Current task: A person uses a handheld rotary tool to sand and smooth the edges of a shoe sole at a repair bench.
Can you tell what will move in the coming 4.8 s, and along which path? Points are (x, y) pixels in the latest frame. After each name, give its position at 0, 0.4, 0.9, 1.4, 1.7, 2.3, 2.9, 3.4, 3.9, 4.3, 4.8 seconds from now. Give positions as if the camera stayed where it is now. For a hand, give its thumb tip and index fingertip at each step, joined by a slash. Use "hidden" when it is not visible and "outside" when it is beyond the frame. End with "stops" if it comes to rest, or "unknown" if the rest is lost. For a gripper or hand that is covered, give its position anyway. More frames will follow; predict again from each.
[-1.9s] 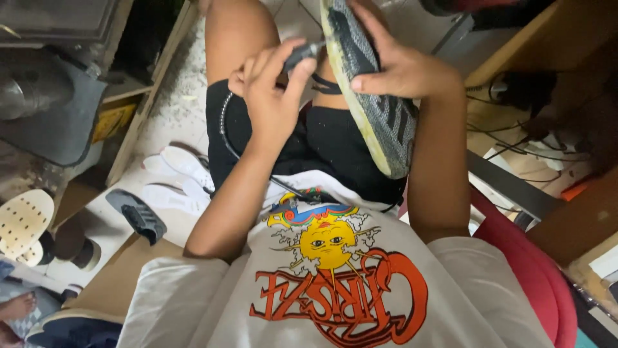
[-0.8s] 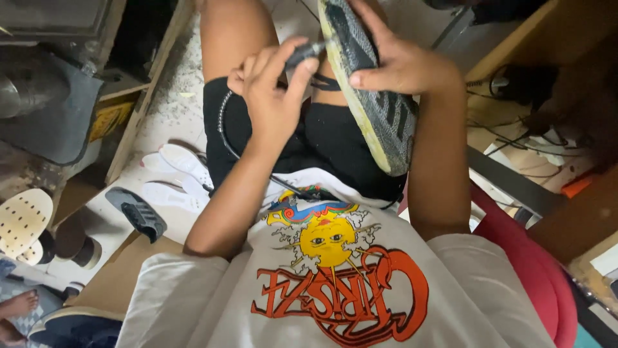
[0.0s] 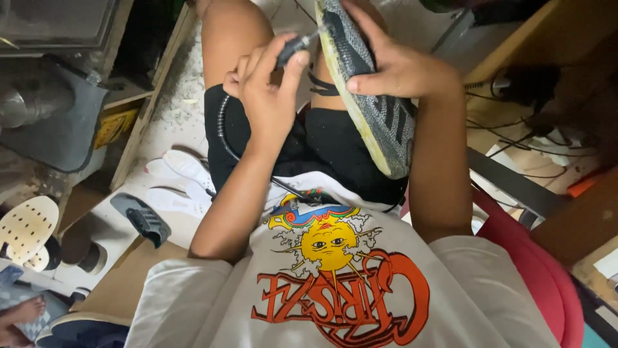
rotary tool handpiece with flexible shaft: (292, 48) (289, 44) (286, 40) (284, 41) (289, 43) (298, 62) (296, 60) (303, 66) (294, 48) (291, 45) (287, 37)
left hand: (303, 55)/(298, 40) (299, 52)/(294, 36) (297, 49)/(290, 32) (294, 47)/(287, 30) (299, 51)/(292, 34) (309, 67)/(305, 53) (309, 66)/(304, 51) (313, 70)/(308, 54) (305, 58)/(300, 43) (302, 54)/(296, 38) (297, 47)/(289, 30)
right hand: (350, 89)/(347, 0) (349, 89)/(345, 5) (350, 90)/(346, 7) (348, 91)/(343, 6) (350, 90)/(347, 7) (349, 89)/(344, 8) (349, 90)/(341, 14) (350, 88)/(344, 10) (350, 89)/(343, 14) (349, 91)/(345, 11) (349, 91)/(347, 8)

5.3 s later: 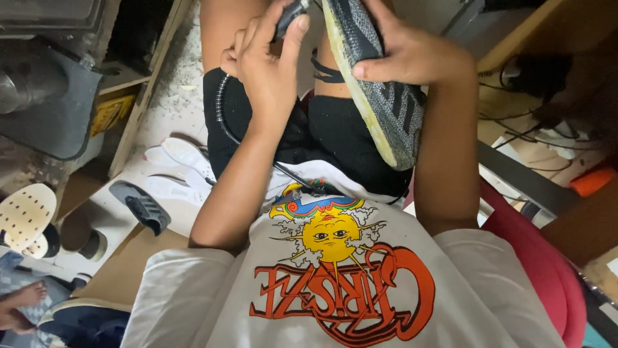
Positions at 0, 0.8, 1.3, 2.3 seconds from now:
rotary tool handpiece with flexible shaft: (292, 14) (286, 15) (289, 18) (301, 42)
left hand: (300, 26)/(291, 4) (298, 23)/outside (300, 27)/(293, 8) (312, 49)/(307, 32)
right hand: (359, 75)/outside (359, 77)/outside (359, 75)/outside (363, 78)/(355, 10)

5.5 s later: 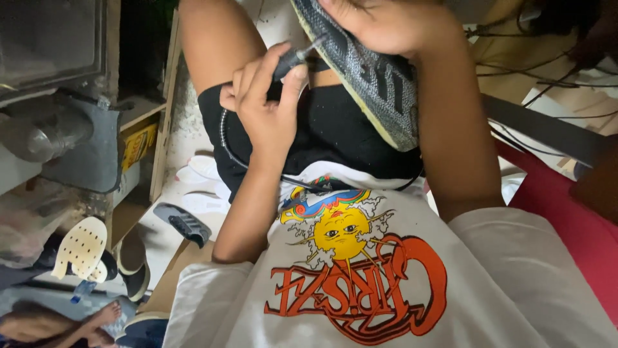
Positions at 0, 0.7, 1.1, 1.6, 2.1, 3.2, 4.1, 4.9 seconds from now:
gray knit sneaker: (365, 70) (359, 68) (354, 56) (375, 30) (328, 38) (324, 34) (324, 43) (321, 44)
rotary tool handpiece with flexible shaft: (289, 62) (266, 44) (275, 48) (235, 55) (254, 57) (266, 50) (255, 74) (250, 67)
left hand: (297, 65)/(288, 46) (283, 52)/(273, 33) (285, 50)/(278, 34) (249, 48)/(239, 28) (272, 56)/(261, 43) (277, 52)/(266, 36) (269, 74)/(260, 62) (263, 69)/(255, 57)
right hand: outside/(315, 0) outside outside (352, 54)/outside (337, 59)/outside (333, 66)/outside (310, 83)/(312, 6) (309, 81)/(307, 5)

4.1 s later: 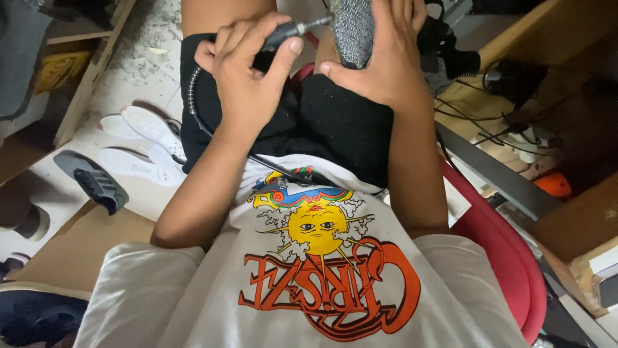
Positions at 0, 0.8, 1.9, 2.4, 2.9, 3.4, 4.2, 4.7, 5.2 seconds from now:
rotary tool handpiece with flexible shaft: (282, 35) (279, 24) (283, 23) (287, 30) (286, 28) (293, 31) (293, 31) (291, 25) (287, 30)
left hand: (298, 40)/(291, 23) (295, 33)/(287, 16) (296, 30)/(288, 15) (303, 35)/(296, 18) (302, 35)/(294, 18) (309, 35)/(302, 17) (310, 35)/(304, 17) (308, 32)/(302, 14) (303, 41)/(297, 23)
right hand: (325, 66)/outside (323, 64)/outside (323, 66)/outside (330, 63)/outside (332, 64)/outside (336, 62)/outside (345, 66)/outside (333, 70)/outside (314, 80)/(358, 4)

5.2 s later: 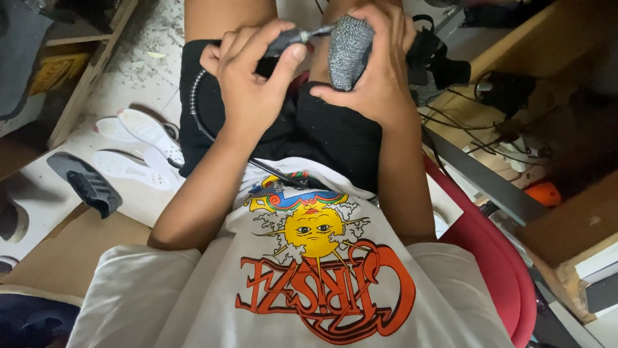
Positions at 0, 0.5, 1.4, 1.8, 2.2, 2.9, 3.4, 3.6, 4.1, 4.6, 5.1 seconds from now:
gray knit sneaker: (351, 51) (349, 48) (352, 49) (355, 47) (359, 44) (353, 47) (356, 45) (355, 48) outside (365, 27) (353, 18)
rotary tool handpiece with flexible shaft: (286, 41) (289, 37) (289, 39) (288, 39) (290, 44) (290, 31) (290, 39) (292, 45) (268, 40) (303, 48) (319, 34)
left hand: (302, 51)/(296, 34) (305, 46)/(297, 29) (305, 47)/(297, 31) (303, 47)/(298, 31) (306, 51)/(300, 34) (306, 39)/(301, 23) (307, 48)/(301, 32) (306, 50)/(302, 35) (282, 45)/(279, 25) (316, 55)/(312, 40) (333, 39)/(326, 23)
right hand: (311, 88)/(354, 17) (312, 85)/(355, 15) (313, 84)/(359, 14) (314, 84)/(361, 11) (317, 82)/(365, 8) (316, 83)/(359, 12) (317, 84)/(360, 11) (322, 81)/(362, 9) outside (365, 42)/(384, 17) (353, 34)/(371, 8)

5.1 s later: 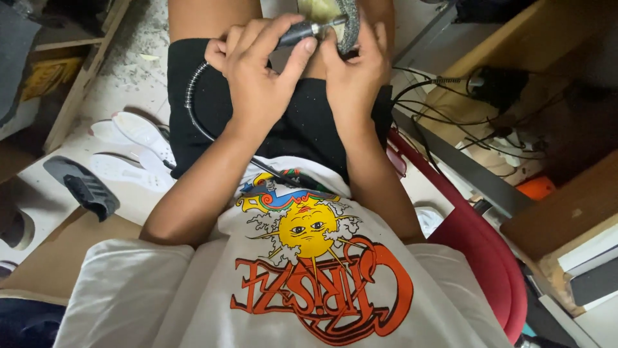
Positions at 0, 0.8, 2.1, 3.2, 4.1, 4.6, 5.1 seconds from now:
rotary tool handpiece with flexible shaft: (296, 34) (296, 25) (295, 14) (292, 7) (298, 10) (302, 13) (298, 16)
left hand: (310, 39)/(303, 23) (310, 34)/(302, 13) (308, 23)/(300, 6) (306, 15)/outside (309, 16)/outside (313, 20)/(302, 1) (312, 26)/(302, 7)
right hand: (334, 33)/(350, 7) (332, 34)/(350, 2) (334, 37)/(356, 8) (333, 44)/(356, 14) (334, 46)/(357, 16) (336, 51)/(360, 32) (331, 54)/(344, 50)

